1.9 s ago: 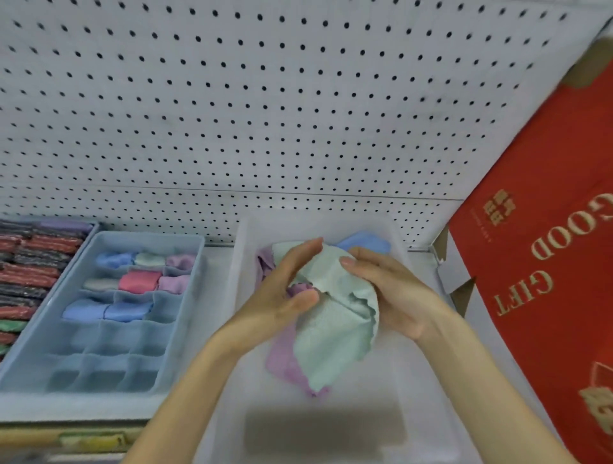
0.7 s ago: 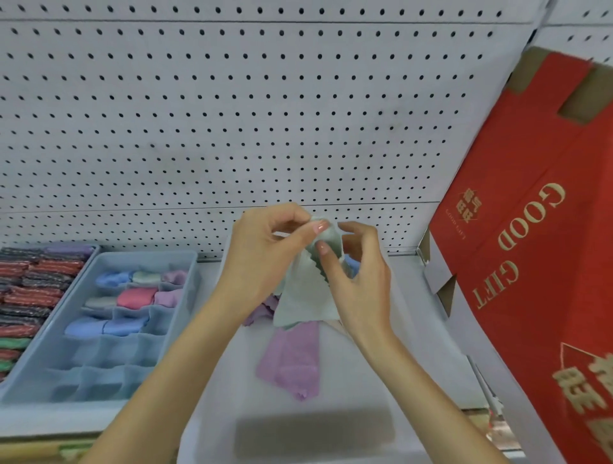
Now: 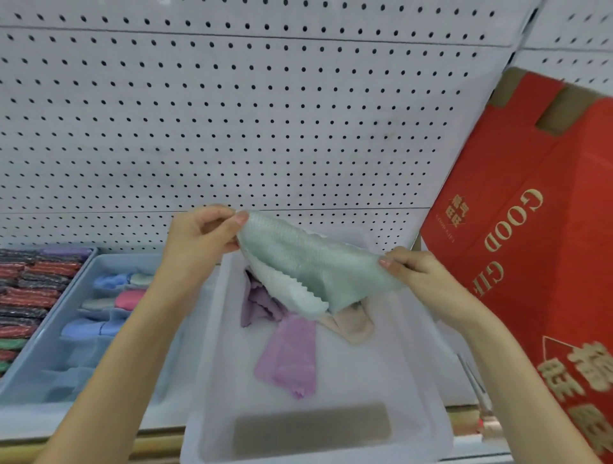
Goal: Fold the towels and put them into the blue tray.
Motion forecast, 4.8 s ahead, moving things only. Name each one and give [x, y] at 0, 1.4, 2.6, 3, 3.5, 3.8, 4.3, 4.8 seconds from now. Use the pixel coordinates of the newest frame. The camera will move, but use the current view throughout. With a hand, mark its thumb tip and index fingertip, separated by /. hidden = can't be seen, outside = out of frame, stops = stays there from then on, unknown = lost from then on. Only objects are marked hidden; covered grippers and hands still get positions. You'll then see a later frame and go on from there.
mint green towel: [311, 268] [320, 290] [364, 328] [383, 314] [378, 297] [375, 299] [349, 305] [373, 307]
left hand: [243, 213]/[249, 219] [301, 238]/[310, 246] [331, 253]/[350, 263] [378, 289]/[360, 262] [392, 310]/[366, 299] [363, 359]/[359, 348] [312, 350]/[306, 354] [358, 369]/[366, 343]
right hand: [380, 261]/[380, 283] [359, 274]/[354, 261] [349, 245]/[363, 254] [363, 219]/[383, 228] [358, 197]/[375, 204] [369, 169]/[385, 180] [392, 217]/[403, 222] [356, 235]/[371, 238]

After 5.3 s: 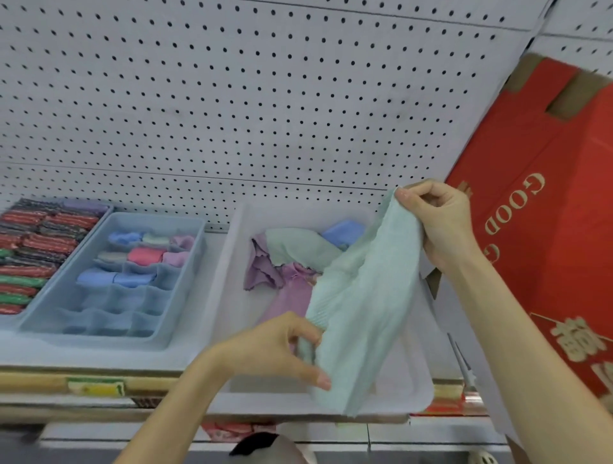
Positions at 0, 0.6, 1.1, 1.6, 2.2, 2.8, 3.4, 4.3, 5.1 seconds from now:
mint green towel: [366, 301] [312, 274] [306, 290] [321, 268] [314, 298] [322, 278] [321, 276] [323, 156] [335, 140]
left hand: [332, 385]/[312, 374] [249, 272]/[226, 290] [241, 273]/[216, 291] [261, 278]/[233, 286] [262, 306]/[258, 295] [336, 252]/[330, 242] [326, 257]/[314, 257] [282, 129]/[314, 121] [321, 82]/[303, 66]
right hand: [396, 191]/[403, 197] [394, 238]/[394, 243] [389, 252]/[393, 260] [376, 218]/[384, 222] [324, 246]/[329, 240] [341, 242]/[344, 233] [345, 234]/[345, 226] [374, 113]/[367, 80] [396, 74]/[392, 80]

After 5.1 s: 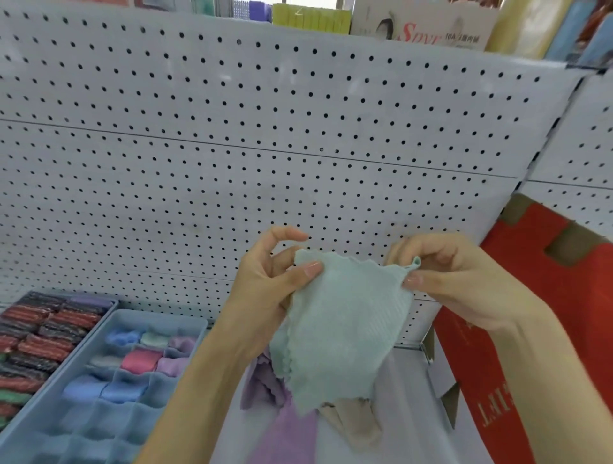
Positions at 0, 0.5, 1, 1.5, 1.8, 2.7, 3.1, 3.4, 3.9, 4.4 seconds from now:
mint green towel: [343, 327] [332, 356] [341, 303] [345, 328] [348, 351] [330, 357] [334, 377] [337, 388] [338, 417] outside
left hand: [330, 263]/[313, 243] [359, 270]/[371, 260] [311, 258]/[336, 261] [367, 306]/[367, 282] [358, 332]/[380, 311] [335, 314]/[346, 305] [329, 315]/[342, 304] [339, 395]/[337, 376] [332, 418]/[331, 378] [336, 454]/[336, 428]
right hand: [401, 281]/[397, 280] [324, 266]/[345, 260] [341, 244]/[355, 237] [344, 225]/[358, 225] [344, 240]/[359, 237] [334, 362]/[325, 372] [339, 362]/[350, 398] [339, 380]/[337, 384] [339, 415]/[341, 389] [327, 383]/[324, 387]

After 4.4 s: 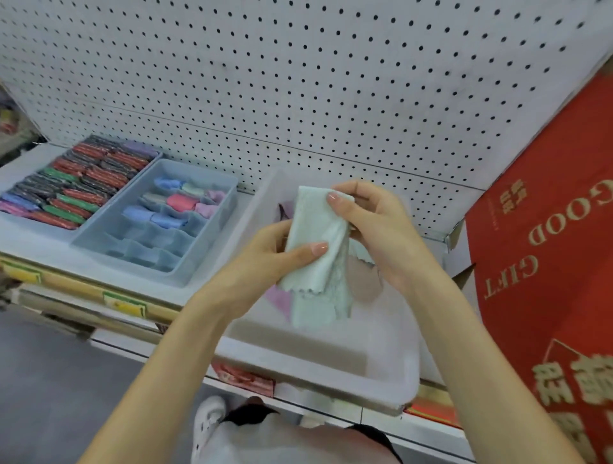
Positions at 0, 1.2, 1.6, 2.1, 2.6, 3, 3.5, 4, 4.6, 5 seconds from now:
mint green towel: [318, 258] outside outside [2, 193] outside outside outside outside outside [33, 171]
left hand: [325, 247]/[332, 237] [68, 172]/[122, 196] [80, 180]/[122, 192] [90, 206]/[116, 203] [84, 195]/[107, 193] [67, 216]/[89, 201] [75, 202]/[86, 188] [88, 203]/[99, 202] [72, 198]/[92, 192] [111, 210]/[119, 201]
right hand: [329, 196]/[326, 199] [81, 225]/[100, 224] [81, 224]/[88, 226] [92, 231]/[94, 236] [79, 222]/[82, 225] [67, 216]/[81, 207] [69, 220]/[60, 206] [61, 218]/[104, 212] [119, 195]/[121, 201] [106, 203]/[113, 201]

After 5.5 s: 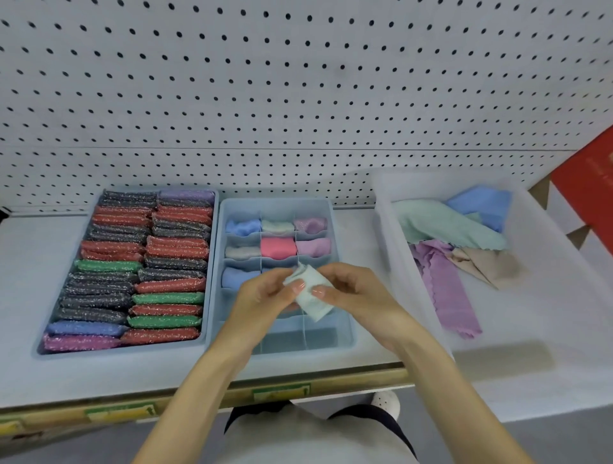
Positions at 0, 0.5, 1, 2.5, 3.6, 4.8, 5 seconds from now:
mint green towel: [311, 292] [311, 287] [324, 254] [338, 275] stops
pink-lilac towel: [447, 288] [447, 288] [447, 288] [456, 284] [596, 246] outside [602, 262]
left hand: [300, 283]/[307, 270] [297, 277]/[296, 270] [282, 286]/[286, 278] [470, 250]/[479, 251] outside outside [598, 225]/outside
right hand: [311, 289]/[304, 279] [303, 277]/[303, 275] [324, 251]/[324, 240] [462, 295]/[470, 297] outside/[595, 202] outside outside

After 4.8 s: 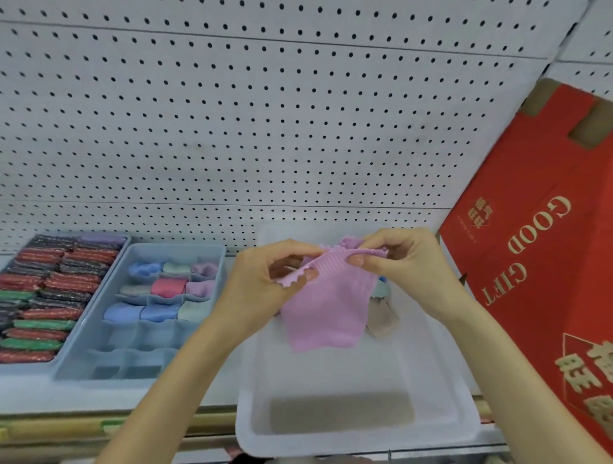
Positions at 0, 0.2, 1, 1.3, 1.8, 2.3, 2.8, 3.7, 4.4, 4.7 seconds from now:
pink-lilac towel: [328, 298] [319, 293] [287, 266] [275, 263] [271, 276] [261, 272] [246, 284] [245, 247] [265, 319] [264, 319]
left hand: [318, 272]/[333, 253] [306, 262]/[309, 254] [276, 217]/[254, 222] [271, 211]/[265, 195] [270, 210]/[260, 216] [292, 194]/[295, 195] [281, 186]/[290, 198] [264, 132]/[267, 141] [281, 274]/[291, 270] [275, 283]/[262, 266]
right hand: [350, 264]/[353, 258] [355, 258]/[362, 252] [336, 219]/[353, 213] [324, 218]/[322, 202] [318, 219]/[333, 228] [299, 204]/[302, 201] [294, 220]/[283, 202] [253, 259]/[246, 254] [278, 269]/[265, 274] [298, 286]/[311, 260]

